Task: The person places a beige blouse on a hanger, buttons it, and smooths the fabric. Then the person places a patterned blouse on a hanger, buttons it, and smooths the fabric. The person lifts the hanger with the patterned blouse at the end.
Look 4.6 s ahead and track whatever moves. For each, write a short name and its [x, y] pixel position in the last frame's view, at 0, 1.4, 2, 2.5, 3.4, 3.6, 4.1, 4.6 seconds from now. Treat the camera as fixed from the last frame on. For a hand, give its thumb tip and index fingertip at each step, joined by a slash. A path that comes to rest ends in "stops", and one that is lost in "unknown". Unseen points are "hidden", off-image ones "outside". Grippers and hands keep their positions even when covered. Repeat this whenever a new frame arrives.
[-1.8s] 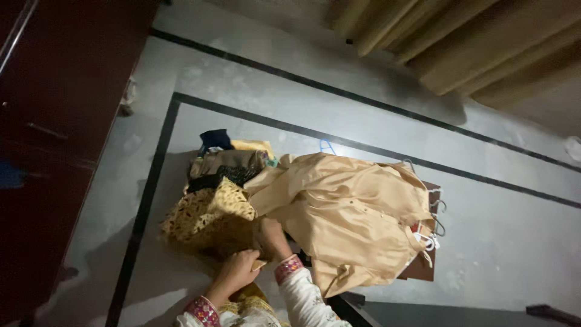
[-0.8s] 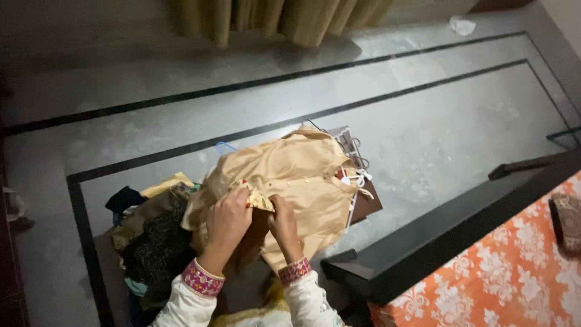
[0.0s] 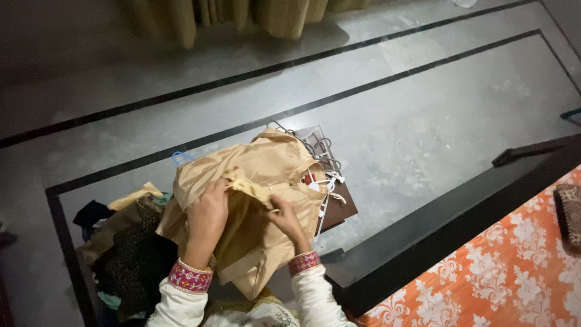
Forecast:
yellow floral patterned blouse: [236, 213] [254, 209] [255, 212] [251, 218] [170, 223] [174, 212] [182, 194] [231, 237]
beige satin blouse: [263, 186] [263, 186] [263, 186] [272, 186] [259, 234] [263, 242] [246, 245] [271, 256]
white plastic hanger: [316, 185] [316, 181] [315, 180] [317, 176] [295, 204] [306, 216] [264, 214] [281, 209]
left hand: [226, 194]/[222, 186] [261, 189]/[255, 182] [260, 192]/[254, 185] [253, 197]/[248, 189] [168, 173]/[162, 169] [168, 152]/[157, 154] [220, 172]/[219, 167] [253, 202]/[250, 196]
right hand: [267, 213]/[271, 197] [312, 189]/[321, 186] [322, 182]/[333, 185] [331, 169]/[326, 171] [317, 188]/[309, 185] [331, 199]/[321, 195] [278, 197]/[277, 196] [300, 193]/[293, 193]

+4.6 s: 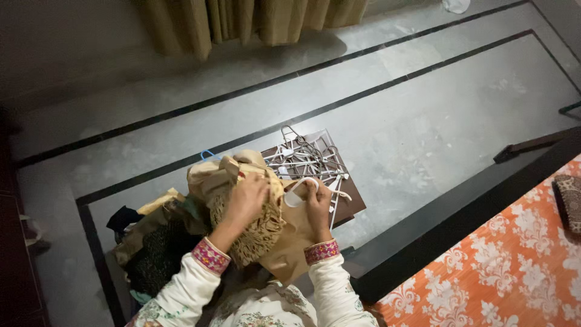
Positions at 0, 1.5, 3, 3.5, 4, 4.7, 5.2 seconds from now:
yellow floral patterned blouse: [250, 223] [257, 223] [264, 240] [264, 233] [264, 235] [274, 230] [271, 225]
beige satin blouse: [286, 241] [304, 242] [249, 189] [244, 181] [242, 181] [249, 177] [272, 246]
white plastic hanger: [293, 195] [312, 205] hidden hidden hidden [348, 185] [349, 188]
left hand: [268, 190]/[265, 187] [253, 194]/[260, 180] [259, 219]/[265, 203] [267, 210]/[261, 191] [271, 199]/[262, 193] [252, 195]/[252, 186] [261, 185]/[257, 177]
right hand: [309, 182]/[303, 183] [327, 186]/[320, 189] [279, 189]/[275, 175] [283, 208]/[281, 191] [277, 202]/[275, 192] [316, 191]/[315, 181] [319, 191]/[316, 181]

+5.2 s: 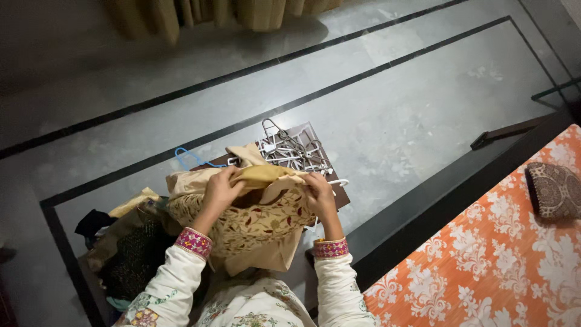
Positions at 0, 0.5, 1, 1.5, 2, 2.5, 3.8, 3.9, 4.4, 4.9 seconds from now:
yellow floral patterned blouse: [254, 223] [258, 221] [256, 221] [259, 223] [256, 227] [255, 227] [253, 236] [253, 234] [253, 236] [226, 222]
beige satin blouse: [254, 250] [250, 178] [250, 175] [257, 177] [250, 178] [261, 186] [259, 188] [259, 188] [248, 193] [259, 208]
left hand: [244, 180]/[239, 172] [227, 193]/[228, 186] [263, 205]/[266, 191] [251, 187]/[254, 179] [270, 209]/[268, 200] [248, 182]/[253, 175] [253, 200]/[254, 195] [249, 196]/[246, 192] [234, 190]/[233, 193] [261, 250]/[261, 216]
right hand: [303, 186]/[301, 176] [301, 189]/[300, 179] [301, 187]/[301, 178] [292, 186]/[291, 176] [306, 189]/[303, 176] [300, 194]/[297, 184] [298, 190]/[298, 182] [298, 190]/[297, 182] [287, 194]/[284, 178] [291, 182]/[289, 175]

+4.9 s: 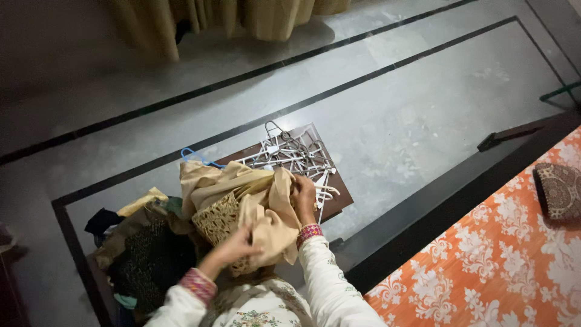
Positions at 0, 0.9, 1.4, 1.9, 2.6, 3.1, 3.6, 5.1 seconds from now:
yellow floral patterned blouse: [231, 223] [259, 240] [257, 235] [241, 224] [248, 222] [256, 223] [253, 225] [248, 240]
beige satin blouse: [263, 209] [226, 211] [215, 193] [284, 225] [300, 203] [313, 203] [318, 210] [299, 217]
white plastic hanger: hidden hidden hidden [282, 186] [281, 166] [305, 162] [327, 166] [314, 179]
left hand: [266, 250]/[265, 217] [215, 229]/[189, 226] [256, 188]/[255, 192] [206, 194]/[217, 185] [208, 189]/[215, 172] [241, 167]/[247, 160] [229, 166]/[233, 146] [278, 163]/[270, 168]
right hand: [295, 183]/[293, 176] [291, 184]/[290, 176] [268, 198]/[263, 188] [303, 188]/[306, 181] [297, 171]/[303, 165] [323, 168]/[329, 164] [345, 172]/[352, 169] [329, 187]/[337, 170]

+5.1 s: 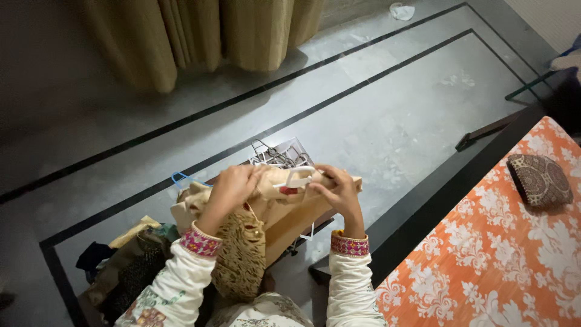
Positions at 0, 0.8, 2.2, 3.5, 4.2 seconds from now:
yellow floral patterned blouse: [240, 247] [235, 256] [227, 241] [197, 245] [198, 239]
beige satin blouse: [286, 218] [278, 216] [273, 224] [249, 249] [249, 257]
white plastic hanger: [296, 181] [298, 174] [276, 209] [244, 231] [270, 227]
left hand: [261, 170]/[255, 176] [239, 195]/[231, 183] [214, 208]/[218, 198] [175, 236]/[179, 223] [180, 223]/[182, 209]
right hand: [310, 186]/[316, 170] [316, 169]/[317, 169] [310, 186]/[300, 192] [236, 223]/[235, 208] [267, 192]/[257, 176]

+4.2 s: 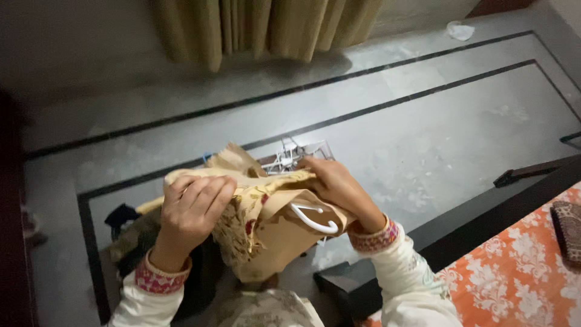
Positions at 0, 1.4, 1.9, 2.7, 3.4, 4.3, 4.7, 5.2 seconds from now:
yellow floral patterned blouse: [238, 211] [254, 224] [251, 208] [266, 183] [283, 171] [274, 187] [275, 189] [279, 196]
beige satin blouse: [281, 238] [296, 227] [292, 226] [296, 238] [293, 213] [268, 240] [268, 246] [269, 249]
white plastic hanger: [307, 213] [285, 179] [270, 187] [257, 199] [242, 169] [247, 160] [249, 159] [252, 166]
left hand: [225, 192]/[230, 180] [290, 166]/[285, 162] [270, 175]/[266, 174] [258, 176]/[252, 183] [238, 153]/[232, 157] [239, 149]/[242, 154] [250, 150]/[251, 149] [255, 152]/[250, 154]
right hand: [306, 180]/[300, 163] [314, 194]/[311, 181] [324, 191]/[311, 182] [318, 190]/[323, 167] [369, 177]/[359, 162] [274, 225]/[270, 216] [267, 226]/[266, 209] [333, 172]/[329, 172]

